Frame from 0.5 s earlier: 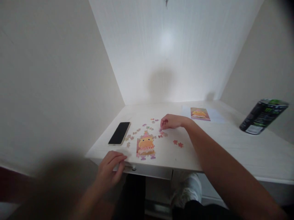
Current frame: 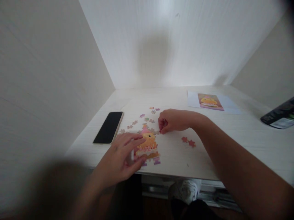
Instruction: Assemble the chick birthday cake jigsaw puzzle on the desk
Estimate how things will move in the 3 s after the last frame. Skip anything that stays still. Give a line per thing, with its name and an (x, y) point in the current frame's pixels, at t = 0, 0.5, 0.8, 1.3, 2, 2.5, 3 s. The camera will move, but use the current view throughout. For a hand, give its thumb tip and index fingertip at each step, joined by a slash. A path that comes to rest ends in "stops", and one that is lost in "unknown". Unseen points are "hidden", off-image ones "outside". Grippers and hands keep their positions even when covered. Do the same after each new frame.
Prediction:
small pink jigsaw piece: (161, 132) (158, 127) (155, 130) (153, 134) (153, 138) (153, 138) (153, 140)
right hand: (163, 134)/(162, 132) (161, 130)/(157, 130) (157, 130)/(155, 130) (155, 136)/(155, 135) (155, 138)/(157, 138) (155, 138)/(156, 138) (156, 141)/(155, 139)

